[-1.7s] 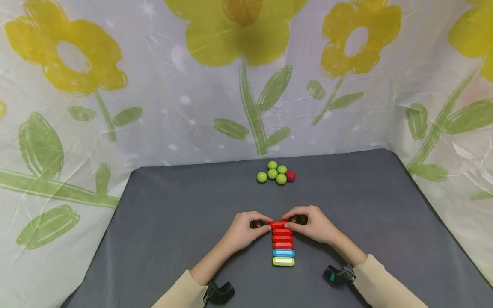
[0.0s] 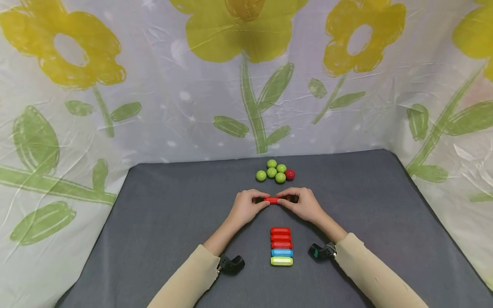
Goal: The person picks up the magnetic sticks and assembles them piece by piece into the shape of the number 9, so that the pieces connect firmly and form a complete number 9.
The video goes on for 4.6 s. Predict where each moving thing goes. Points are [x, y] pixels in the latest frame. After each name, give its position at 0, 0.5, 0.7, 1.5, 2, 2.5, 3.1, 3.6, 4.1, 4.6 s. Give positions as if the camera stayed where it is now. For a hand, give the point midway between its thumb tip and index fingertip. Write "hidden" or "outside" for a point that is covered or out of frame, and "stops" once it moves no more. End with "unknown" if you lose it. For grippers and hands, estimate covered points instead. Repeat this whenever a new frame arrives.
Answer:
red magnetic ball: [290, 175] [290, 175] [290, 175] [295, 181] [293, 199] [291, 201] stops
left hand: [264, 199] [264, 199] [264, 199] [264, 199] [264, 199] [266, 200] [267, 201] [252, 178] stops
right hand: [271, 197] [287, 172] [283, 172] [286, 180] [286, 197] [283, 201] stops

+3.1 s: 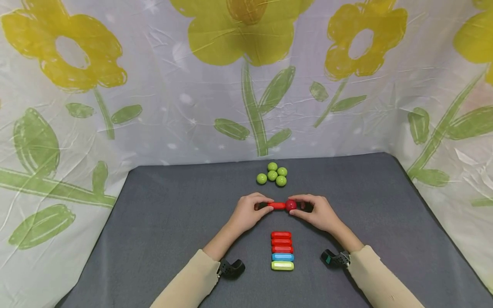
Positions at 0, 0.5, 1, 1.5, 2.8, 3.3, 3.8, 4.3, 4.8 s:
green magnetic ball: [261, 179] [261, 179] [262, 178] [259, 180] [263, 204] stops
left hand: [268, 204] [253, 180] [258, 176] [255, 179] [259, 202] [259, 201] [275, 222] [275, 233] [275, 234]

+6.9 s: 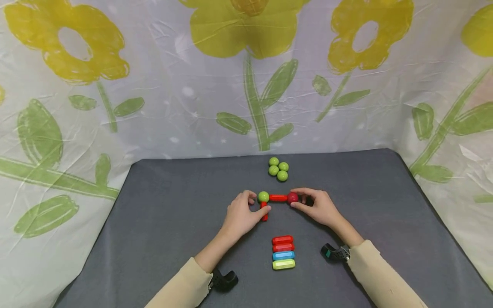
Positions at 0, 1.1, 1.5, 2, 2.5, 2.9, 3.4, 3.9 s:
green magnetic ball: [282, 175] [282, 175] [282, 175] [282, 175] [285, 179] [273, 222] [269, 225] [266, 226]
right hand: [285, 198] [286, 186] [281, 176] [277, 174] [278, 180] [268, 219] [264, 225] [262, 225]

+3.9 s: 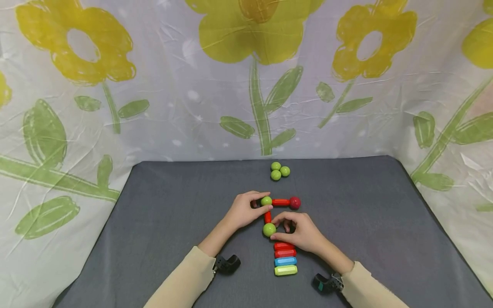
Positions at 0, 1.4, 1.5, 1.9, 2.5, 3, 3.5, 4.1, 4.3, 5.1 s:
red magnetic stick: [284, 246] [284, 246] [284, 246] [284, 246] [285, 246] [286, 240] [285, 233] [284, 229] stops
left hand: [265, 199] [263, 211] [263, 211] [263, 211] [263, 212] [263, 211] [263, 211] [263, 209] [263, 199] [284, 200]
right hand: [265, 229] [270, 223] [272, 223] [280, 239] [280, 243] [281, 237] [281, 231] stops

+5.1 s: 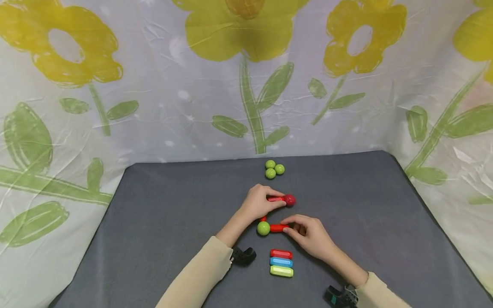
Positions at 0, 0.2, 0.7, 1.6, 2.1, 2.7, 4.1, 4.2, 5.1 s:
red magnetic stick: [281, 254] [281, 254] [281, 254] [286, 243] [297, 204] [292, 211] stops
green magnetic ball: [280, 169] [280, 169] [280, 169] [280, 169] [280, 169] [280, 169] [280, 169] [280, 169] [291, 183]
right hand: [275, 226] [275, 225] [277, 247] [279, 239] [292, 205] [286, 211] [277, 168] [275, 168] [285, 183]

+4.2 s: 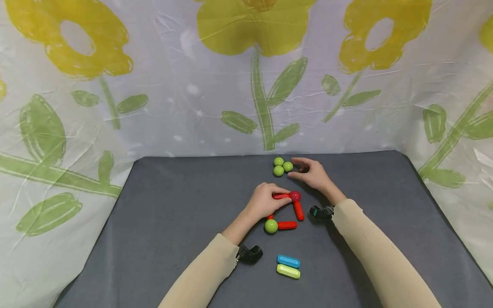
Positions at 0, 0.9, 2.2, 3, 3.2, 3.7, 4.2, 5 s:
red magnetic stick: [270, 216] [270, 216] hidden hidden [268, 210] [267, 207] stops
green magnetic ball: [287, 166] [300, 182] [303, 225] [303, 224] [302, 224] [300, 226] [300, 225] [299, 220]
left hand: [285, 195] [284, 195] [285, 198] [285, 224] [279, 208] [263, 204] stops
right hand: [284, 166] [293, 181] [295, 224] [294, 224] [294, 225] [297, 210] [290, 195] [291, 206]

